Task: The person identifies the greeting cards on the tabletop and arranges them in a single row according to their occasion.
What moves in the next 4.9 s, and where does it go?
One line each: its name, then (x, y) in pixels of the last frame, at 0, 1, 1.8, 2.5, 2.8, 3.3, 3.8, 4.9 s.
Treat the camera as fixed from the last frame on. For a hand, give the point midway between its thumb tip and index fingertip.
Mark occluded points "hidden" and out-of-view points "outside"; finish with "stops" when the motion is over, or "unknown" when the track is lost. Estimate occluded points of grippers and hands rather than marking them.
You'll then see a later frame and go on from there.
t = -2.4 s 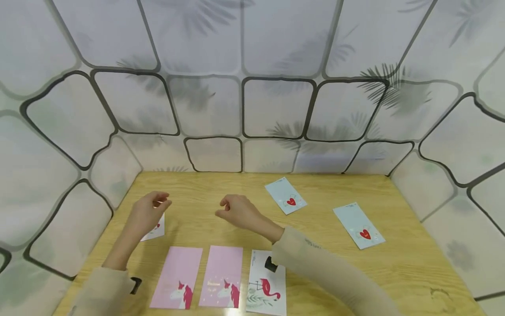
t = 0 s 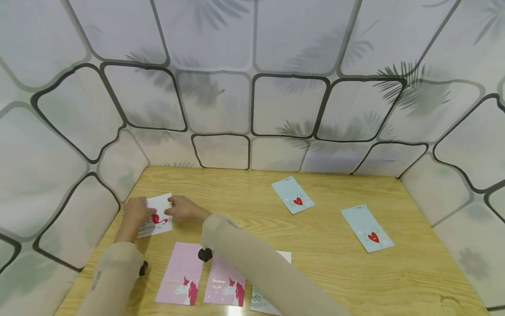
white flamingo card: (156, 214) (151, 221) (148, 217) (196, 219) (217, 224) (233, 230) (254, 234) (293, 249)
left hand: (151, 207) (150, 206) (146, 198) (183, 192) (201, 195) (219, 201) (237, 204) (274, 217)
right hand: (167, 205) (163, 211) (165, 197) (210, 193) (229, 196) (246, 201) (265, 205) (302, 220)

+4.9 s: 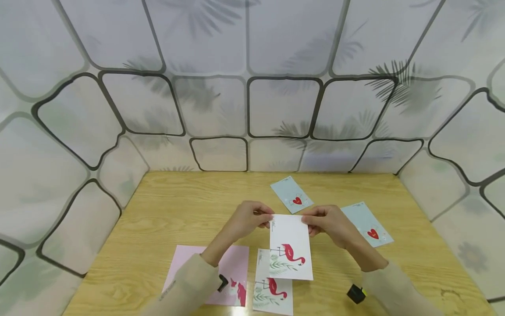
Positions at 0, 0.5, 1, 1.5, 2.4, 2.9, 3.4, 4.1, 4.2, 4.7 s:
white flamingo card: (290, 246) (304, 256) (312, 269) (318, 279) (316, 283) stops
left hand: (273, 217) (284, 226) (294, 237) (300, 246) (299, 252) (299, 253) (299, 254) (299, 252) (298, 249) (285, 209)
right hand: (301, 219) (313, 229) (322, 241) (328, 249) (325, 259) (326, 260) (326, 260) (325, 257) (324, 253) (319, 218)

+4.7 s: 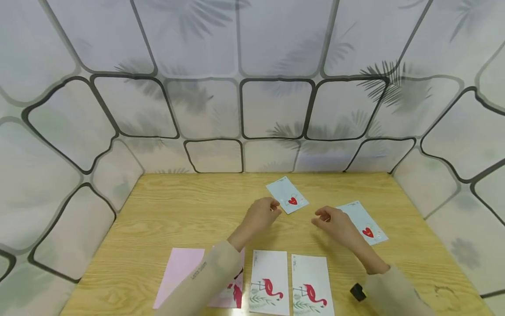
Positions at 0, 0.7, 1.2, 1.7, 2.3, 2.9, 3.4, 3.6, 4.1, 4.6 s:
light blue card with red heart: (286, 195) (286, 195) (286, 195) (288, 195) (288, 194) (291, 197) (297, 200) (295, 205) (300, 212) (307, 220)
left hand: (280, 209) (265, 182) (266, 186) (269, 188) (273, 195) (274, 195) (273, 192) (275, 190) (280, 190) (287, 198)
right hand: (313, 218) (300, 182) (292, 182) (286, 180) (284, 179) (285, 178) (291, 177) (295, 180) (302, 185) (310, 194)

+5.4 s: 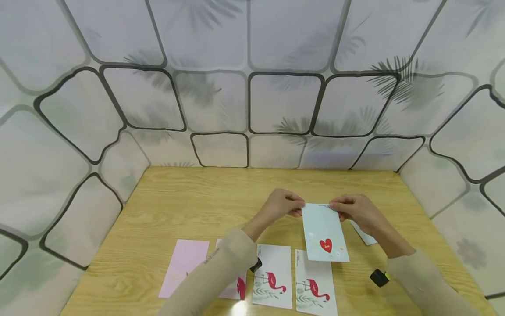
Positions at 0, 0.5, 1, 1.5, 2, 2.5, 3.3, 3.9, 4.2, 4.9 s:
light blue card with red heart: (324, 232) (340, 249) (354, 268) (360, 281) (360, 285) stops
left hand: (305, 204) (317, 220) (329, 238) (336, 249) (337, 252) (336, 254) (335, 254) (336, 251) (334, 233) (335, 205)
right hand: (329, 205) (344, 220) (358, 238) (364, 252) (367, 255) (364, 257) (364, 258) (364, 255) (369, 240) (361, 203)

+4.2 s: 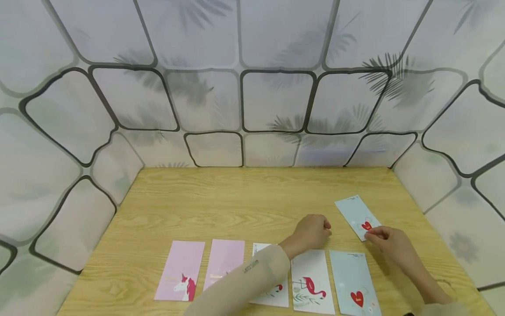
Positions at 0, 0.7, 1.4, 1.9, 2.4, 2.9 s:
light blue card with red heart: (359, 218) (359, 218) (359, 218) (360, 217) (365, 217) (374, 224)
left hand: (329, 230) (330, 203) (337, 208) (339, 209) (342, 201) (352, 201)
right hand: (364, 236) (355, 200) (350, 202) (349, 202) (358, 192) (377, 195)

